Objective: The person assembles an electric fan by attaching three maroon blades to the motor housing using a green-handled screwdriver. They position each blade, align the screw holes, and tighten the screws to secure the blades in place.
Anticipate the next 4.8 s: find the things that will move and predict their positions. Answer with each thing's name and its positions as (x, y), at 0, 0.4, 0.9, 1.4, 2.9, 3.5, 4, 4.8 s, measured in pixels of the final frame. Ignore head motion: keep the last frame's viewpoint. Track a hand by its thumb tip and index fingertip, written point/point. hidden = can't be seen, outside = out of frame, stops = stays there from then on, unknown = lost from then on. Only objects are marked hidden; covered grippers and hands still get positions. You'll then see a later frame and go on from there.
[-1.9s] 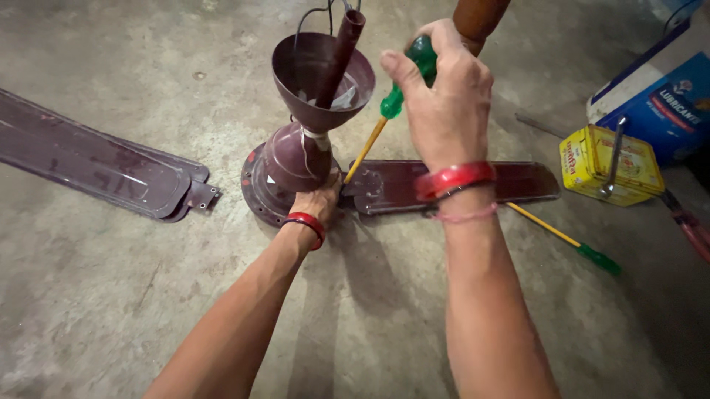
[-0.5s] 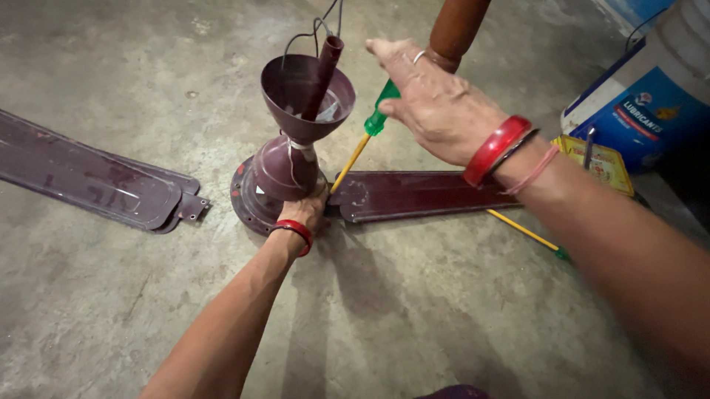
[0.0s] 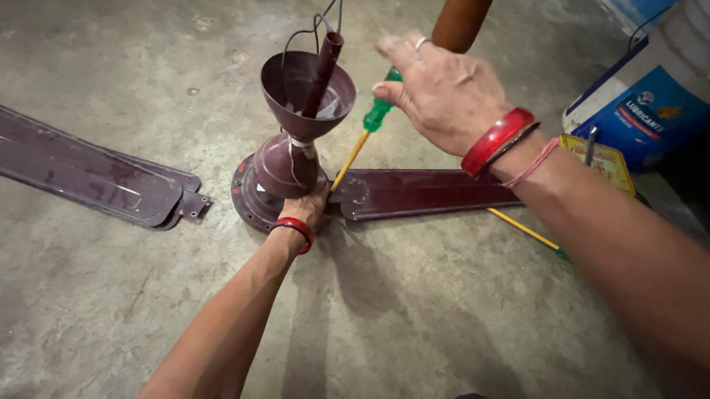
left hand: (327, 219)/(330, 186) (325, 204)/(327, 185) (326, 224)/(328, 187) (328, 219)/(329, 186) (324, 198)/(327, 185) (327, 212)/(330, 182) (323, 200)/(325, 186) (324, 208)/(326, 186)
right hand: (375, 92)/(400, 69) (374, 102)/(396, 77) (391, 96)/(398, 78) (380, 99)/(404, 80) (390, 108)/(393, 95) (385, 95)/(397, 82) (394, 105)/(381, 98) (389, 97)/(416, 80)

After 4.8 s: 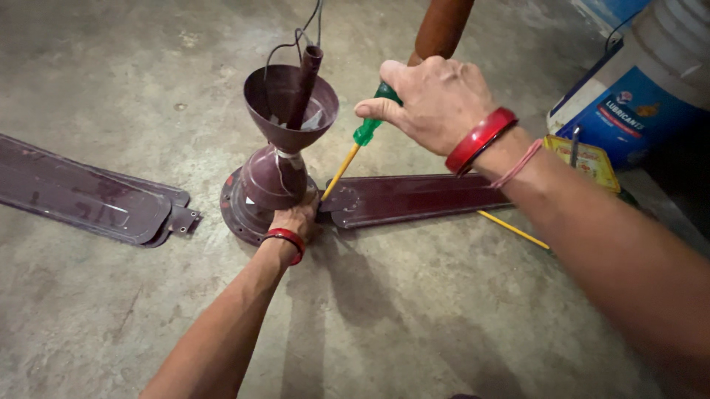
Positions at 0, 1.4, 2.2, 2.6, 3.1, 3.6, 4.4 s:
green-handled screwdriver: (358, 144) (430, 273) (431, 281) stops
maroon fan blade: (422, 197) (422, 197) (430, 195) (427, 194) (426, 191) (424, 167) (431, 33)
left hand: (317, 216)/(318, 194) (321, 231)/(316, 190) (302, 232)/(298, 226) (269, 234)/(264, 226) (251, 208)/(256, 182) (257, 217)/(253, 179) (266, 216)/(253, 173)
right hand: (370, 107)/(396, 90) (369, 245)/(377, 226) (373, 207)/(387, 214) (367, 208)/(380, 216) (369, 210)/(389, 212) (371, 201)/(390, 199) (363, 154)/(388, 138)

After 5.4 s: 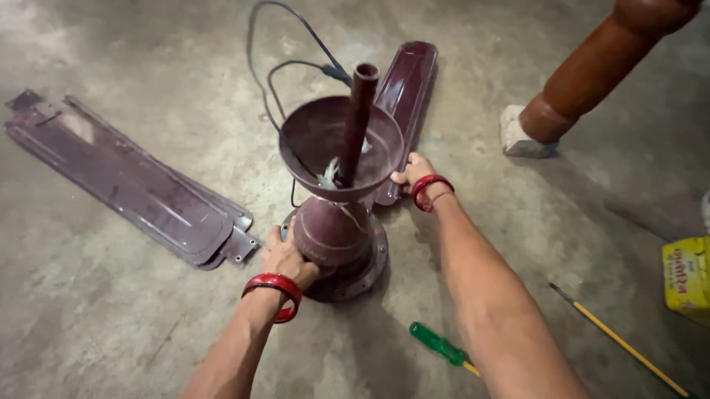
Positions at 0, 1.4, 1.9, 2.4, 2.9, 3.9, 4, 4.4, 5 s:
green-handled screwdriver: (469, 367) (469, 367) (469, 367) (460, 379) (460, 368) (409, 236) (436, 271) stops
maroon fan blade: (406, 105) (401, 113) (389, 75) stops
maroon fan blade: (128, 183) (128, 183) (128, 183) (128, 183) (102, 174) (113, 180) (111, 178) (124, 178) (77, 97)
left hand: (334, 270)/(302, 212) (281, 253)/(278, 243) (222, 232)/(169, 244) (241, 234)/(198, 205) (233, 263)/(244, 223) (204, 221)/(123, 232) (199, 221)/(129, 243) (198, 219)/(152, 245) (151, 178)/(138, 186)
right hand: (391, 174)/(395, 163) (384, 180)/(407, 146) (378, 204)/(378, 189) (431, 323)/(423, 291) (426, 275)/(429, 255) (430, 234)/(437, 204) (421, 235)/(427, 212) (415, 232)/(417, 216) (430, 153)/(434, 127)

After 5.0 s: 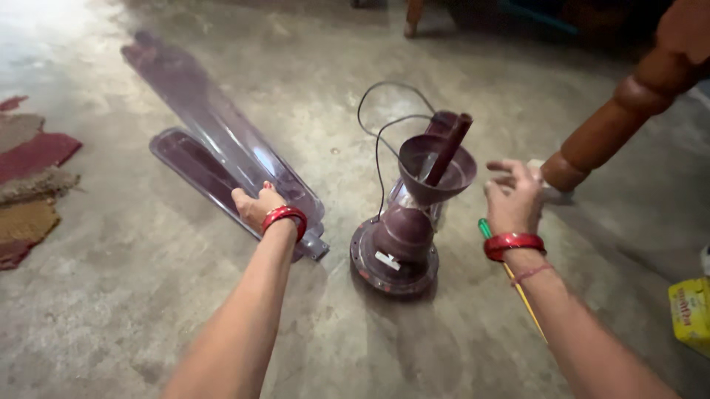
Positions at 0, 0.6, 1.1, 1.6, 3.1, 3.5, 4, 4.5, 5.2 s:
green-handled screwdriver: (514, 279) (514, 279) (514, 279) (514, 279) (514, 279) (514, 279) (514, 279) (516, 248) (553, 259)
maroon fan motor housing with downrod: (404, 231) (404, 231) (404, 231) (404, 231) (404, 231) (404, 231) (404, 231) (404, 231) (418, 246)
maroon fan blade: (222, 127) outside outside (673, 35) (498, 391) (498, 395) outside (500, 392) outside
left hand: (263, 190)/(253, 195) (336, 80)/(309, 82) (427, 85)/(397, 81) outside (389, 297)/(426, 281) (393, 298)/(426, 281) (394, 298)/(413, 292) (409, 309)/(421, 298) (413, 303)/(429, 290)
right hand: (487, 186)/(490, 168) (423, 117)/(437, 90) outside/(503, 9) outside/(695, 39) (508, 362)/(509, 373) (502, 361)/(510, 384) (509, 314)/(518, 315) (492, 255)/(501, 246) (611, 248)/(644, 239)

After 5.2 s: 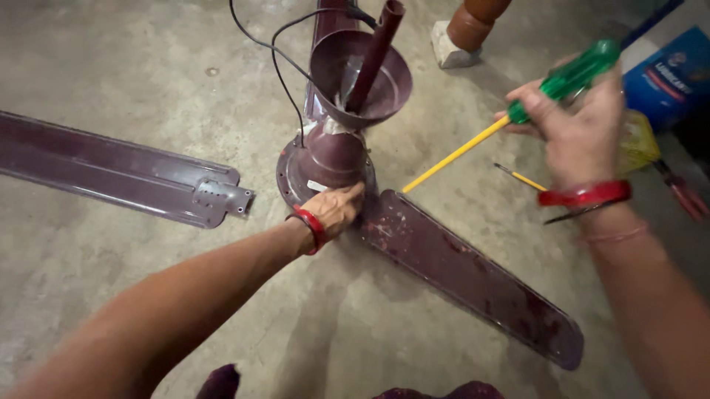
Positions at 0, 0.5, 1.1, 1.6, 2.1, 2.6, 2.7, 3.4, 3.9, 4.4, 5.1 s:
green-handled screwdriver: (499, 124) (498, 184) (485, 179) (478, 164) (475, 160) (474, 151) (487, 129) (474, 233) (464, 243) (471, 272) (465, 265)
maroon fan motor housing with downrod: (333, 153) (348, 172) (345, 168) (342, 164) (347, 164) stops
maroon fan blade: (466, 272) (473, 279) (469, 275) (468, 272) (468, 271) (467, 271) (467, 271) (454, 265) (445, 276) (440, 292) (437, 291)
left hand: (348, 211)/(360, 193) (344, 217)/(356, 201) (329, 220)/(353, 195) (343, 211)/(349, 202) (346, 211)/(349, 201) (346, 210)/(346, 205) (345, 210)/(345, 205) (338, 204)/(354, 190) (338, 205)/(355, 194) (338, 206)/(357, 195) (339, 206)/(361, 201)
right hand: (532, 92)/(563, 71) (486, 134)/(515, 115) (465, 120)/(494, 101) (467, 104)/(498, 84) (463, 103)/(498, 87) (458, 96)/(501, 63) (487, 69)/(534, 35) (425, 205)/(440, 211) (421, 215)/(442, 222) (417, 225)/(440, 237) (415, 225)/(435, 230)

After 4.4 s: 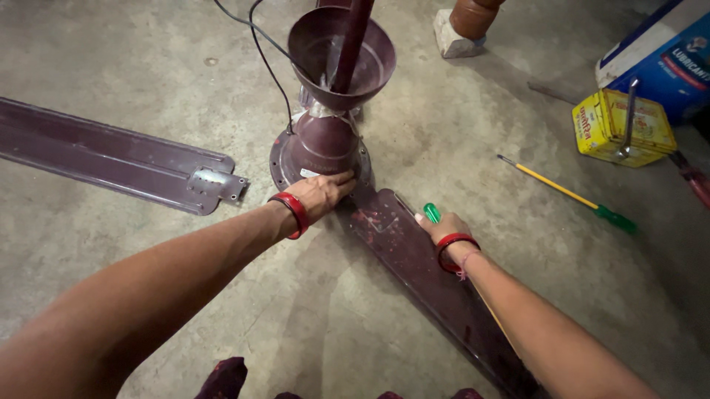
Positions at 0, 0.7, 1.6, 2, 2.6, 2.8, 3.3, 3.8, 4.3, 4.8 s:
green-handled screwdriver: (464, 263) (457, 255) (460, 245) (461, 243) (473, 257) (464, 227) (461, 244) (483, 240) (482, 104) (443, 114)
maroon fan blade: (438, 286) (434, 285) (443, 277) (444, 275) (449, 275) (458, 284) (446, 269) (455, 276) (468, 281) (468, 280)
right hand: (417, 217)/(440, 230) (414, 217)/(435, 223) (420, 212)/(444, 225) (421, 210)/(443, 224) (422, 200)/(439, 201) (425, 198)/(441, 200) (419, 211)/(431, 205) (434, 173)/(445, 178) (524, 40)/(531, 40) (476, 65)/(481, 63)

